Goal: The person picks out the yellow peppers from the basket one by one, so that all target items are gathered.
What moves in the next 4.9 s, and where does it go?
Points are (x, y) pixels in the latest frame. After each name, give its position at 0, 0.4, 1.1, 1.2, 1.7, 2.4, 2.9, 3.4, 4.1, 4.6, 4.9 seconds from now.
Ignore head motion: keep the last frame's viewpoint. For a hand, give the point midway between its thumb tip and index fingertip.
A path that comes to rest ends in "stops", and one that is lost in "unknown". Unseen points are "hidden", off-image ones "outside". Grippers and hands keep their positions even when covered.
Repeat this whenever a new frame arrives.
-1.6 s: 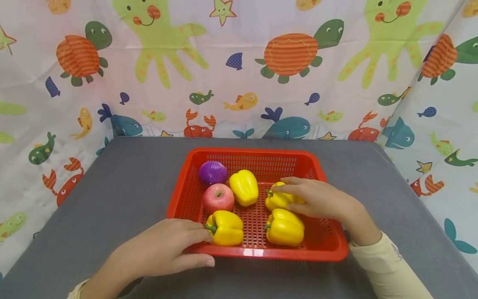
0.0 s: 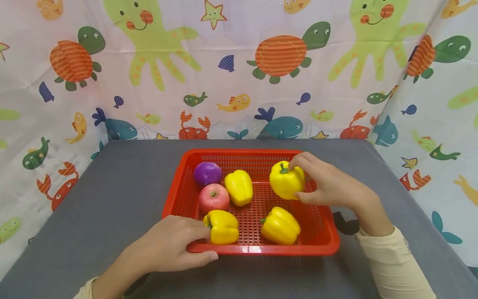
yellow bell pepper: (288, 180) (297, 170) (318, 157) (320, 155) (330, 152) (333, 153) (327, 160) (324, 166) stops
right hand: (293, 184) (304, 173) (325, 159) (326, 157) (333, 154) (336, 155) (331, 164) (327, 170) stops

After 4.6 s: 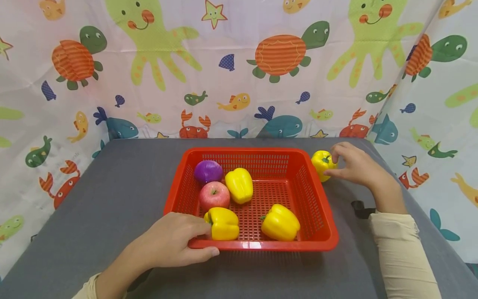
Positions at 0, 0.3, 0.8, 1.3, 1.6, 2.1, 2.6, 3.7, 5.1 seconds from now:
yellow bell pepper: (281, 223) (281, 223) (281, 223) (281, 223) (281, 223) (278, 224) (283, 223) (296, 194) (342, 152)
right hand: (329, 169) (329, 169) (301, 185) (281, 208) (276, 217) (273, 227) (280, 225) (298, 197) (343, 158)

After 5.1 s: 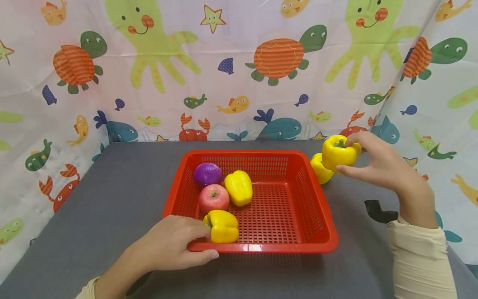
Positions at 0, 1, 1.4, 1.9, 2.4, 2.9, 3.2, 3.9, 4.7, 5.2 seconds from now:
yellow bell pepper: (341, 154) (357, 154) (357, 159) (355, 163) (352, 165) (349, 168) (348, 168) stops
right hand: (342, 159) (360, 159) (358, 164) (354, 167) (350, 170) (347, 172) (346, 172) (339, 163) (266, 160) (243, 181)

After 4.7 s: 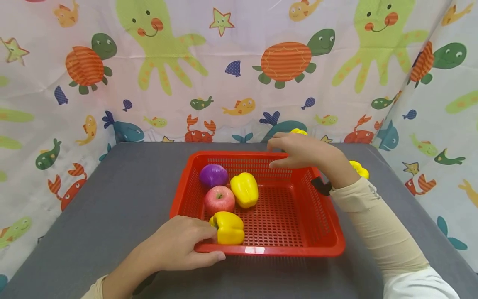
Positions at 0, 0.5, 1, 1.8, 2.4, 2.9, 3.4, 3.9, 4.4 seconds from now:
yellow bell pepper: (244, 190) (244, 190) (243, 189) (251, 194) (255, 192) (265, 190) (273, 191) (281, 190) (291, 184)
right hand: (272, 163) (249, 183) (240, 185) (242, 196) (247, 195) (257, 191) (266, 192) (275, 190) (285, 185)

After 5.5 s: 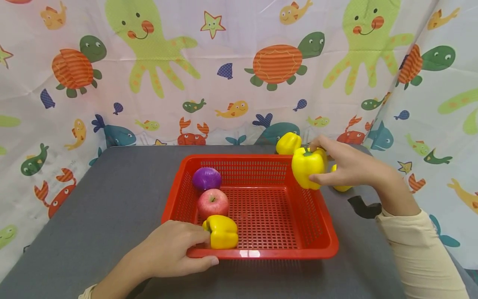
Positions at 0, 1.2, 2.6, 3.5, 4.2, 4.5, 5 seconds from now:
yellow bell pepper: (309, 168) (329, 162) (321, 169) stops
right hand: (312, 166) (333, 164) (320, 173) (320, 176) (299, 171) (272, 177) (237, 208)

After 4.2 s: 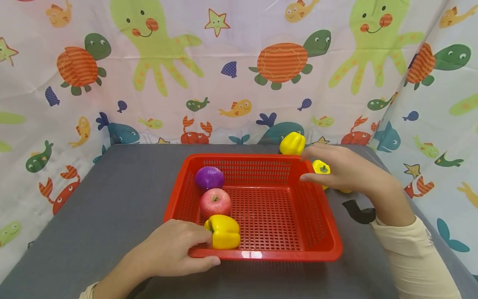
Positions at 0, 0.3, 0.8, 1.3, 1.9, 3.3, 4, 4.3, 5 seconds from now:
yellow bell pepper: (223, 232) (223, 232) (223, 232) (223, 232) (225, 234) (248, 223) (282, 211) (298, 209) (324, 204)
right hand: (302, 172) (275, 178) (239, 208) (223, 229) (220, 241) (252, 229) (284, 216) (302, 217) (325, 214)

